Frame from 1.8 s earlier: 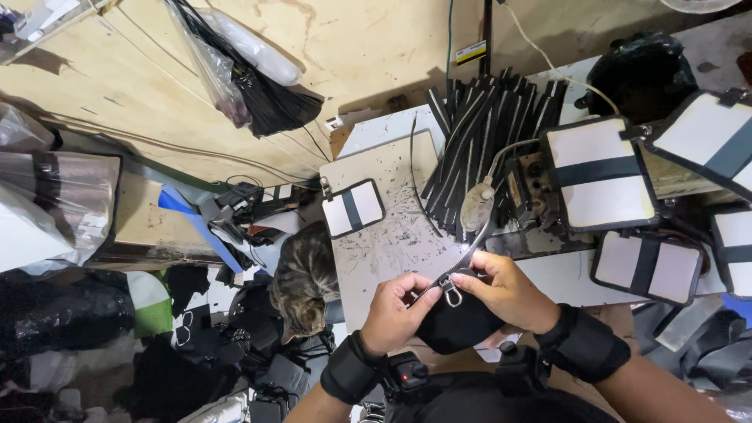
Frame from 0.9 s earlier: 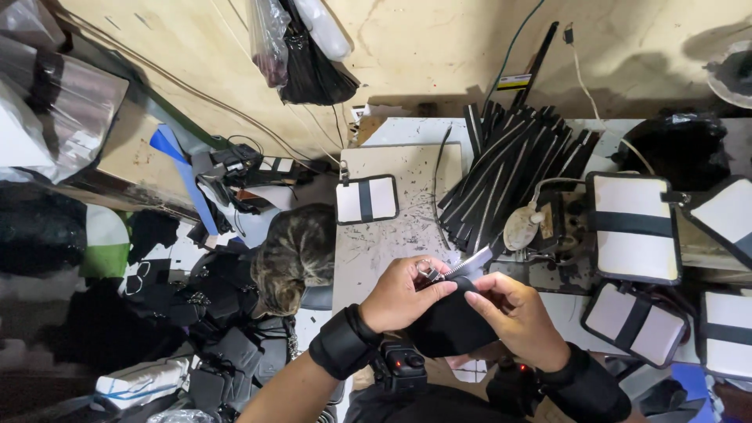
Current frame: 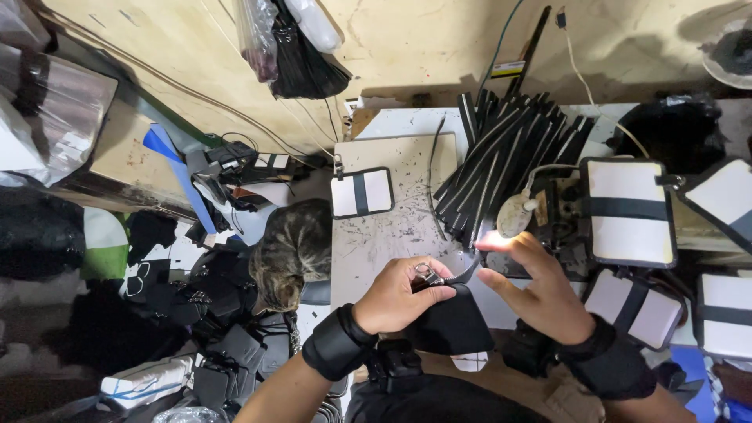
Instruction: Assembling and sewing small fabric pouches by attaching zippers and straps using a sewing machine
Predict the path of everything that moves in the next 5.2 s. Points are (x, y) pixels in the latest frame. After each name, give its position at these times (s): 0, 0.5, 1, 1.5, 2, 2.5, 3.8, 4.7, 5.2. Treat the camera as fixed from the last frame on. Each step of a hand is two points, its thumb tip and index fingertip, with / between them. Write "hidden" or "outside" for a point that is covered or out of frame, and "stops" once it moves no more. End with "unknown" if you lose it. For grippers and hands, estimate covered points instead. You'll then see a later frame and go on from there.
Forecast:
black pouch panel with zipper and metal clasp: (450, 320) (450, 324) (450, 325) (451, 324) (456, 319) (457, 315) (464, 278) (467, 285) (465, 294)
left hand: (453, 290)/(451, 277) (451, 294)/(448, 284) (452, 296)/(451, 281) (448, 293)/(450, 282) (450, 290)/(450, 278) (451, 286)/(450, 277) (453, 276)/(454, 268) (461, 284)/(463, 274) (463, 288)/(467, 283)
right hand: (480, 270)/(479, 252) (469, 280)/(476, 285) (468, 280)/(477, 286) (468, 278)/(472, 282) (474, 277)/(477, 276) (472, 279)/(472, 274) (484, 275)/(481, 267) (480, 286)/(479, 276) (476, 298)/(472, 284)

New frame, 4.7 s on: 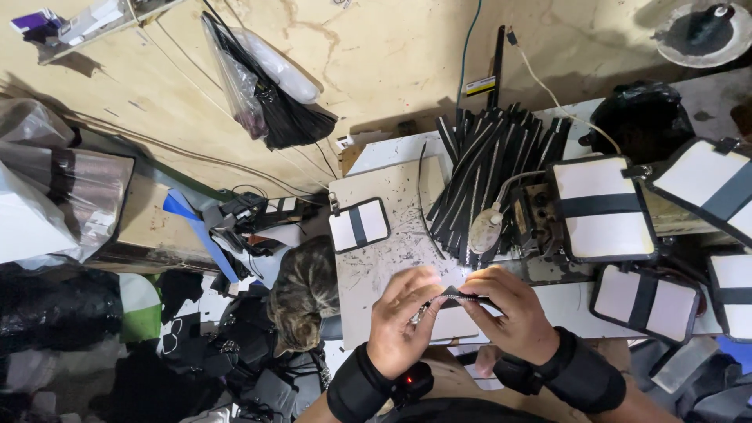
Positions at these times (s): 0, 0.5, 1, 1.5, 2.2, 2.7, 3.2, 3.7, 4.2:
black pouch panel with zipper and metal clasp: (450, 301) (449, 310) (453, 312) stops
left hand: (443, 300)/(444, 291) (444, 305)/(447, 299) (447, 307)/(448, 299) (448, 311)/(447, 304) (450, 310)/(449, 303) (451, 310)/(448, 302) (445, 311)/(447, 308) stops
right hand: (464, 300)/(462, 290) (463, 313)/(456, 300) (462, 312)/(461, 309) (461, 316)/(463, 309) (465, 316)/(469, 308) (463, 312)/(466, 305) (462, 318)/(460, 313) stops

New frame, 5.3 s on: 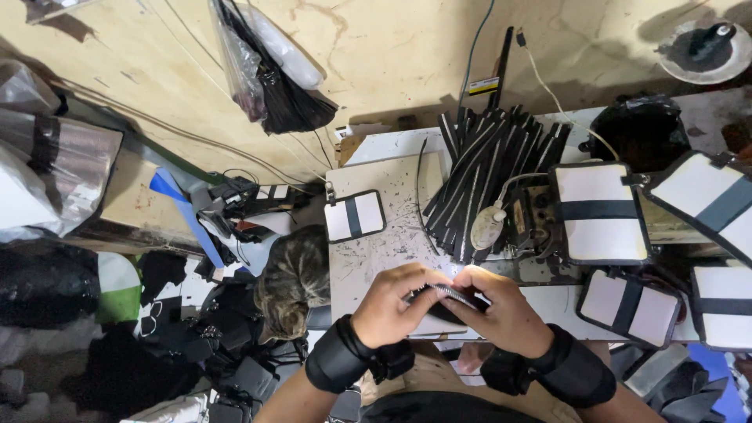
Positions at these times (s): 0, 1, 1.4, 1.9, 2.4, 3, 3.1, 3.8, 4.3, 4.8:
black pouch panel with zipper and metal clasp: (448, 307) (445, 328) (444, 327) (444, 327) (444, 321) stops
left hand: (444, 294)/(450, 288) (438, 275)/(441, 281) (437, 275)/(440, 281) (437, 274)/(439, 278) (435, 267)/(436, 272) (437, 266)/(440, 269) stops
right hand: (443, 298)/(458, 302) (460, 282)/(452, 283) (457, 285)/(447, 285) (454, 288)/(444, 290) (453, 288)/(450, 292) (454, 287)/(448, 287) (454, 290)/(447, 290) (455, 289)/(445, 286) (456, 292)/(446, 290) (457, 295)/(447, 288)

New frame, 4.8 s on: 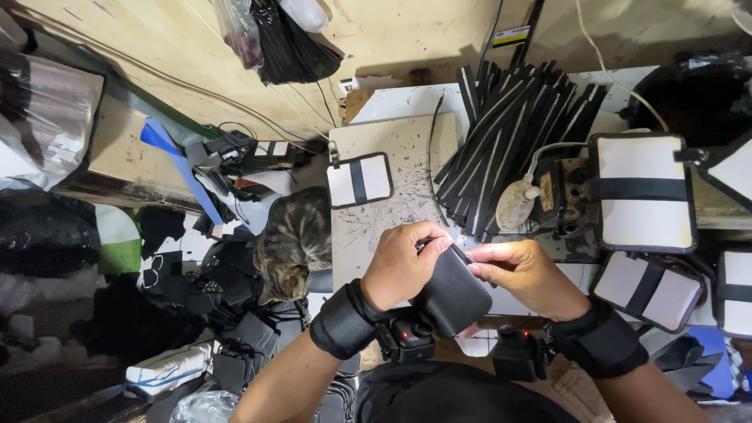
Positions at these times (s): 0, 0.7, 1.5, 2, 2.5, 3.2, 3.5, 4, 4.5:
black pouch panel with zipper and metal clasp: (452, 293) (451, 293) (451, 292) (449, 292) (448, 288) (447, 283) (448, 285) (444, 277) (443, 276)
left hand: (449, 236)/(452, 237) (448, 237)/(451, 238) (447, 236)/(450, 239) (447, 235)/(448, 237) (446, 233)/(448, 234) (442, 229)/(445, 230) (444, 230)/(447, 232) (437, 227)/(440, 227) (436, 223)/(439, 225)
right hand: (469, 269)/(458, 261) (470, 272)/(460, 264) (473, 275)/(461, 266) (476, 276)/(464, 265) (478, 274)/(464, 267) (480, 275)/(467, 270) (482, 276)/(471, 271) (482, 278)/(468, 274) (483, 279)/(475, 280)

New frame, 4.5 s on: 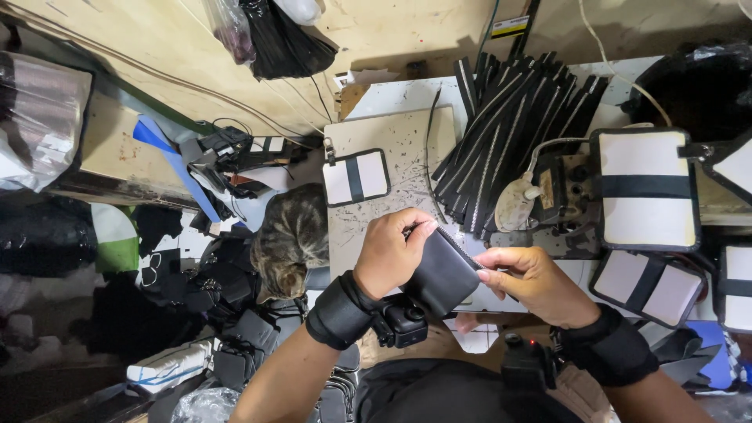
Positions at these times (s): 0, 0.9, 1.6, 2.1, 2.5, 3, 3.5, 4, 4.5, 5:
black pouch panel with zipper and metal clasp: (441, 274) (442, 269) (451, 278) (456, 282) (453, 263) (458, 255) (463, 274) (473, 274) (467, 269) (459, 268)
left hand: (433, 220)/(436, 222) (433, 218)/(431, 222) (441, 232)/(444, 238) (449, 245)/(451, 247) (421, 227)/(428, 227) (416, 232)/(417, 235) (458, 237)/(453, 232) (452, 245)/(445, 240) (428, 246)/(422, 248) (434, 251)/(421, 228)
right hand: (481, 276)/(473, 277) (476, 278)/(471, 274) (464, 259)/(468, 263) (460, 251)/(459, 253) (466, 262)/(479, 233) (474, 238)/(464, 231) (469, 253)/(490, 268) (486, 246)/(476, 240) (482, 246)/(495, 264) (471, 250)/(482, 266)

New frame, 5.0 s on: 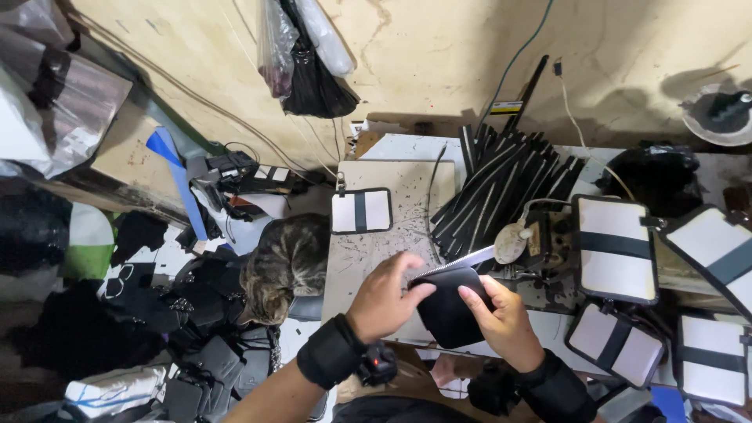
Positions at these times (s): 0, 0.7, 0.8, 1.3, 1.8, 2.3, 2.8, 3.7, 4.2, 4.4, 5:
black pouch panel with zipper and metal clasp: (452, 305) (445, 322) (445, 325) (448, 329) (448, 325) (458, 306) (466, 294) (468, 290) (469, 299) (468, 301) (475, 301)
left hand: (431, 287)/(420, 265) (458, 289)/(449, 281) (457, 295)/(448, 287) (460, 302)/(456, 292) (461, 298)/(462, 286) (456, 285)/(450, 277) (457, 284)/(458, 279) (463, 288)/(468, 281) (463, 290)/(471, 286) stops
right hand: (464, 290)/(473, 306) (480, 295)/(478, 285) (484, 285)/(488, 272) (471, 289)/(474, 296) (479, 288)/(480, 292) (478, 284)/(482, 283) (484, 283)/(483, 279) (482, 291)/(482, 285) (479, 302)/(478, 285) (479, 303)/(478, 287) (482, 303)/(484, 289)

